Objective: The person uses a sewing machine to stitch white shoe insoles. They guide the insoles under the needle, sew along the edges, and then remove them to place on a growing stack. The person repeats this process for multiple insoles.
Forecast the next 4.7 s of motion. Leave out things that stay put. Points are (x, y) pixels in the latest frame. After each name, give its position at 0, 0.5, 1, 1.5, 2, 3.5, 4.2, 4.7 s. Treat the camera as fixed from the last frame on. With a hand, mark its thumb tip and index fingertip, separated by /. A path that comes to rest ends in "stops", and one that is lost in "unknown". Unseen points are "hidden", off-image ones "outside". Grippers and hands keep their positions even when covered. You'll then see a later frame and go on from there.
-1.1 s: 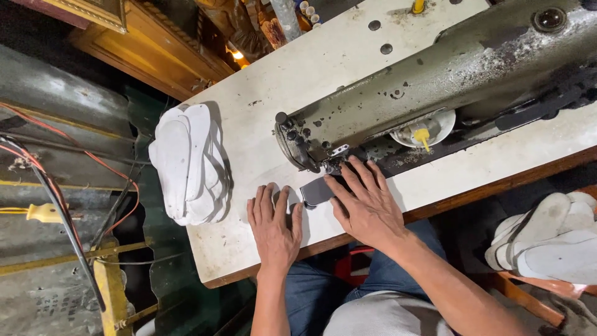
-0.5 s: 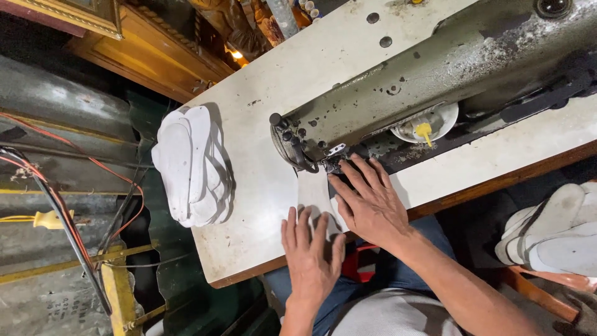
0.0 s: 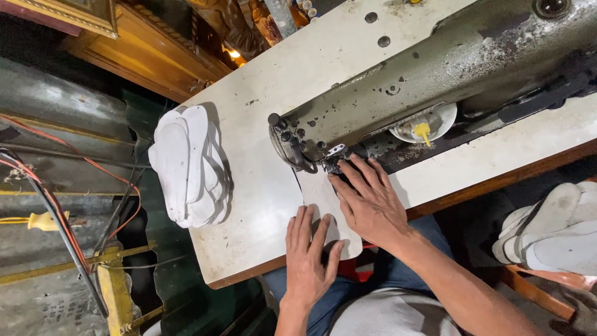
white shoe insole: (327, 211) (325, 208) (323, 201) (320, 193) (315, 185) (306, 160) (300, 150) (297, 144)
left hand: (342, 242)/(329, 217) (347, 245)/(328, 212) (350, 245)/(329, 209) (344, 237)/(326, 205) (336, 227)/(319, 199) (310, 194)/(300, 171) (297, 168)/(291, 145) (296, 168)/(289, 146)

